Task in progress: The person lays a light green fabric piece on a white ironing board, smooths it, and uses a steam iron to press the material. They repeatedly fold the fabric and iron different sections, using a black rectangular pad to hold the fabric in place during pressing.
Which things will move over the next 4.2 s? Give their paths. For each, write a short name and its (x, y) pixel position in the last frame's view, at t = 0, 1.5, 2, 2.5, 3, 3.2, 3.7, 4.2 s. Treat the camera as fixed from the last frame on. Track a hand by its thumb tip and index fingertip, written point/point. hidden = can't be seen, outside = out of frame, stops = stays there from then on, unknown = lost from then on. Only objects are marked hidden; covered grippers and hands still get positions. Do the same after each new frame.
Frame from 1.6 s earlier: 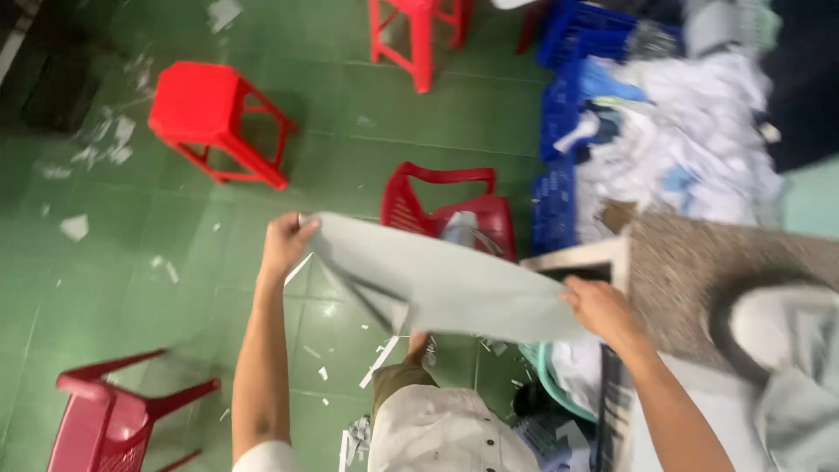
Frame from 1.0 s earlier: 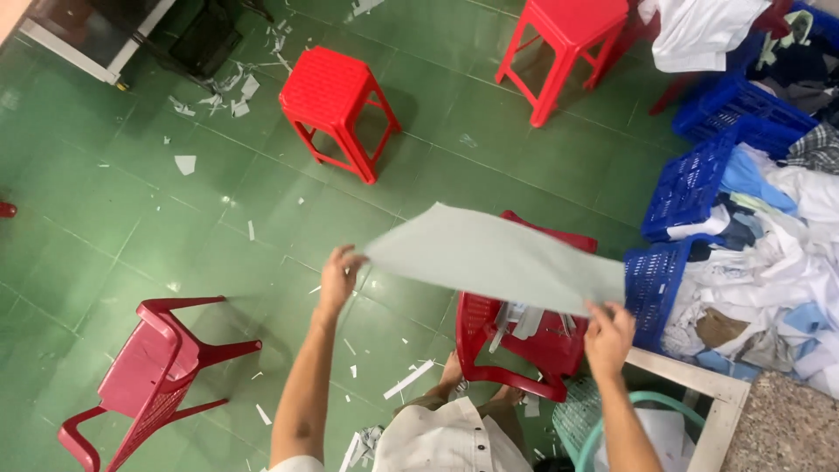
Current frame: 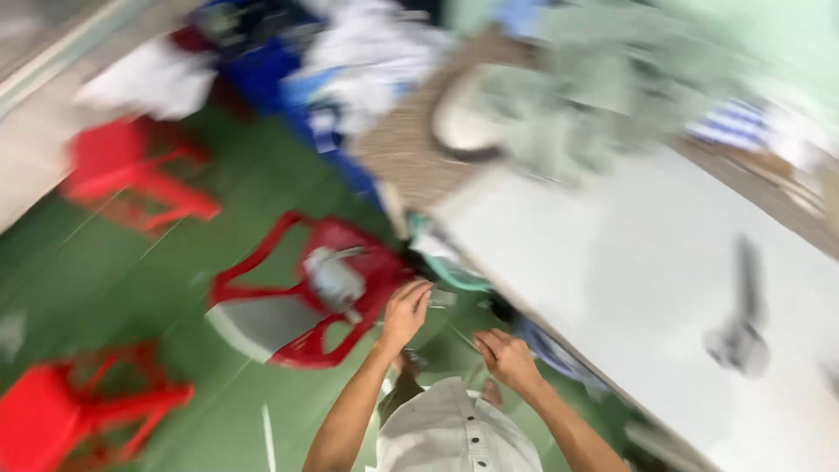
light green fabric sleeve piece: (557, 138) (557, 138) (557, 138) (600, 168) (660, 270) (674, 297) (686, 292) hidden
large black tailor's scissors: (743, 315) (794, 234) (779, 230) stops
small crumpled light green fabric: (514, 102) (514, 102) (514, 102) (514, 102) (514, 102) (514, 102) (514, 102) (510, 125)
left hand: (426, 292)/(430, 284) (778, 295)/(801, 283) (578, 178)/(571, 162) (656, 249)/(648, 254) (685, 331)/(684, 325) (650, 279)/(647, 276) (592, 245)/(585, 221) (495, 153)/(488, 136)
right hand: (478, 343)/(474, 335) (773, 377)/(798, 359) unknown

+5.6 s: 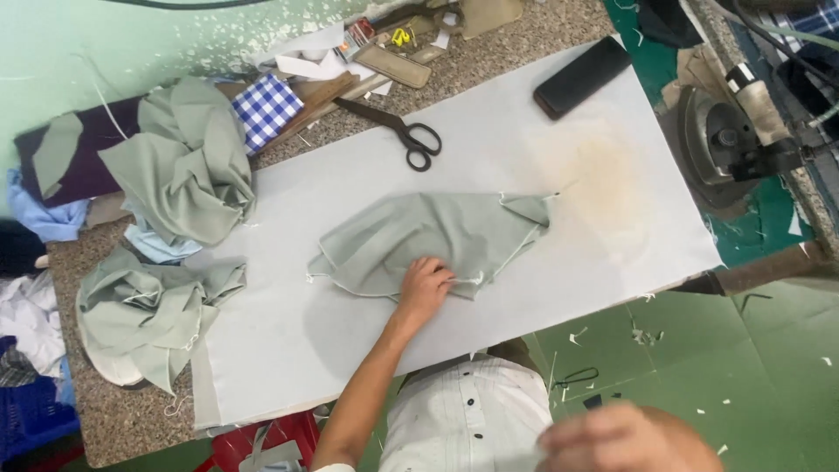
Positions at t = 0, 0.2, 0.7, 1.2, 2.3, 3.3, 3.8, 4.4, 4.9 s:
light green fabric sleeve piece: (433, 243) (426, 251) (406, 362) (372, 282) (393, 263) (383, 249) (379, 248) stops
left hand: (447, 277)/(451, 274) (436, 289)/(447, 280) (197, 311)/(202, 311) (311, 250)/(270, 232) (330, 253)/(308, 235) (349, 250)/(328, 228) (284, 309)/(255, 298) (374, 269)/(346, 251) (594, 109)/(583, 63)

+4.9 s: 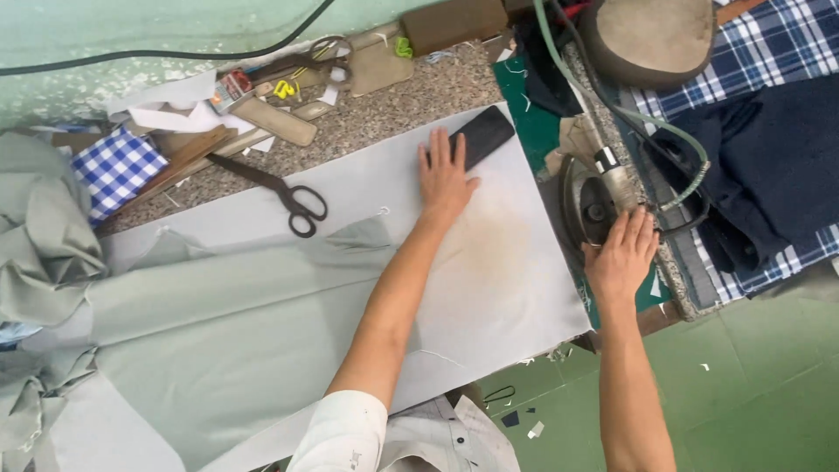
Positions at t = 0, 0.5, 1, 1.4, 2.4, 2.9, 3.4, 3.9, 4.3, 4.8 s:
black rectangular pad: (475, 140) (439, 284) (78, 449) outside outside outside outside outside outside (85, 449)
steam iron: (600, 207) (602, 209) (393, 296) (185, 380) (156, 366) (172, 398) (166, 415) (180, 432) (196, 453) (199, 398)
small crumpled light green fabric: (33, 393) (33, 393) (33, 393) (33, 393) outside outside stops
left hand: (476, 180)/(462, 137) (430, 309)/(422, 277) (130, 447)/(84, 454) (78, 471)/outside outside outside/(88, 471) outside/(194, 471) outside (61, 459)/(6, 463) (129, 444)/(90, 429)
right hand: (590, 247)/(629, 212) (602, 179)/(618, 182) (352, 302)/(381, 278) (108, 408)/(138, 376) (81, 380)/(114, 368) (95, 418)/(125, 402) (95, 439)/(123, 424) (109, 456)/(141, 441) outside/(161, 463) (129, 422)/(161, 404)

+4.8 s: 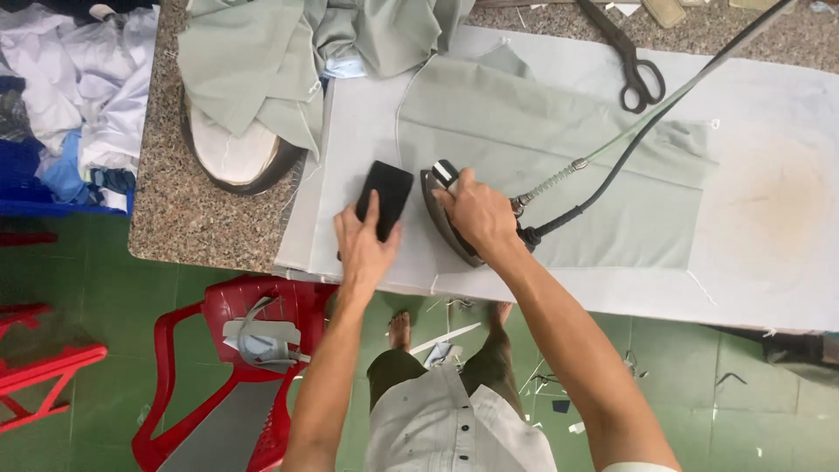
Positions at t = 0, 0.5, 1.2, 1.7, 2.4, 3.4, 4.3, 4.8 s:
black rectangular pad: (380, 203) (451, 177) (401, 180) (345, 229) (410, 243) (410, 243) (410, 243) (476, 250)
steam iron: (461, 216) (638, 212) (640, 217) (482, 235) (567, 262) (659, 272) (700, 267) (716, 257)
left hand: (398, 223)/(375, 191) (467, 195)/(451, 167) (423, 194)/(407, 165) (369, 237)/(339, 220) (536, 289)/(535, 298) (735, 275)/(714, 266) (501, 290)/(489, 265) (508, 271)/(528, 232)
right hand: (439, 197)/(467, 197) (623, 195)/(649, 193) (634, 206)/(648, 177) (463, 247)/(477, 224) (545, 279)/(548, 254) (624, 283)/(631, 257) (675, 282)/(666, 251) (696, 261)/(708, 239)

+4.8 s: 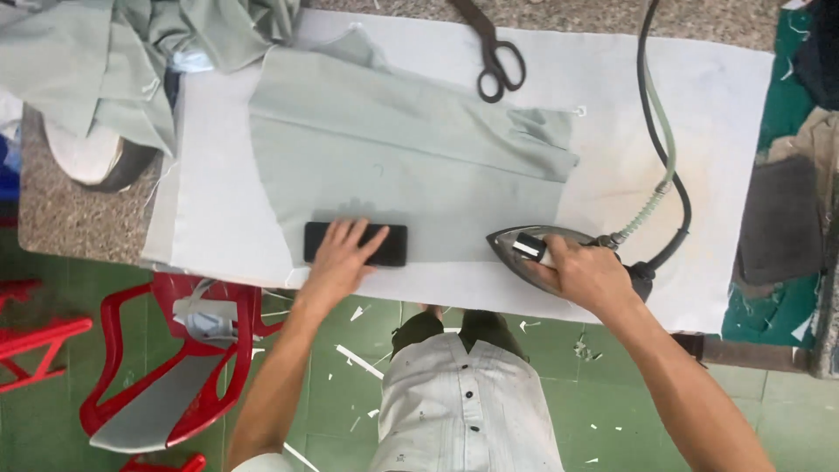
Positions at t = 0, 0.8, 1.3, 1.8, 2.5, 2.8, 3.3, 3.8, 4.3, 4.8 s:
light green fabric sleeve piece: (406, 157) (406, 157) (406, 157) (406, 157) (406, 157) (406, 157) (406, 157) (406, 157) (389, 183) (359, 211)
black rectangular pad: (355, 244) (424, 209) (287, 180) (279, 180) (324, 179) (504, 247) (230, 214) (169, 189) stops
steam iron: (553, 261) (642, 244) (425, 206) (370, 206) (621, 245) (645, 195) stops
left hand: (370, 268)/(386, 230) (444, 232)/(445, 199) (287, 177)/(274, 160) (277, 172)/(269, 159) (345, 198)/(334, 169) (507, 268)/(524, 248) (247, 222)/(229, 200) (217, 182)/(184, 160) (307, 222)/(285, 193) (286, 249)/(266, 221)
right hand: (532, 265)/(553, 242) (645, 239)/(686, 223) (402, 192)/(431, 168) (326, 189)/(360, 188) (635, 211)/(658, 229) (667, 146)/(694, 169) (513, 235)/(534, 216) (471, 258)/(490, 237) (448, 252)/(468, 225) (408, 295)/(424, 266)

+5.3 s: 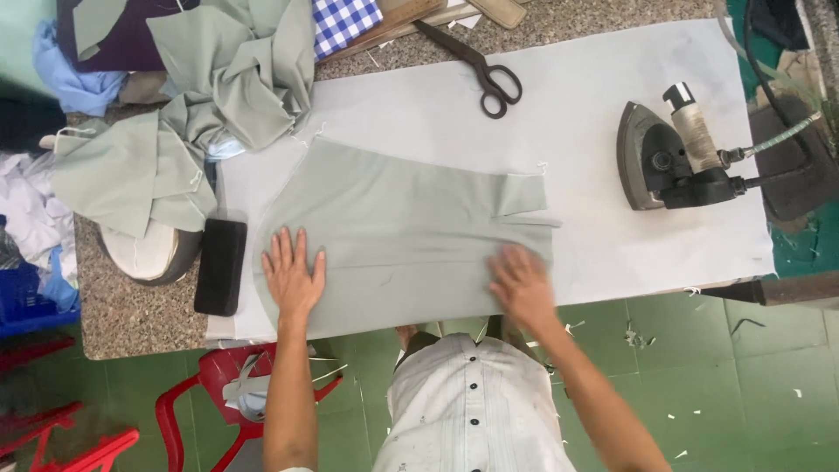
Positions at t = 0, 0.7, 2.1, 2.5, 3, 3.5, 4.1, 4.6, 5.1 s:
black rectangular pad: (220, 267) (220, 267) (220, 267) (220, 253) (319, 303) (331, 277) (324, 284) (282, 226) (281, 227)
steam iron: (669, 156) (670, 151) (270, 209) (275, 206) (280, 214) (251, 239) (278, 216) (291, 152) (305, 150)
left hand: (322, 253)/(302, 231) (578, 269)/(558, 235) (286, 269)/(261, 256) (247, 260)/(215, 252) (337, 312)/(303, 297) (348, 292)/(318, 269) (339, 296)/(315, 269) (293, 240)/(279, 209) (295, 238)/(278, 206)
right hand: (489, 287)/(490, 261) (687, 182)/(709, 150) (246, 218)/(271, 195) (246, 215)/(269, 193) (249, 220)/(264, 195) (231, 255)/(239, 228) (247, 231)/(265, 205) (265, 160)/(281, 141) (272, 152)/(293, 131)

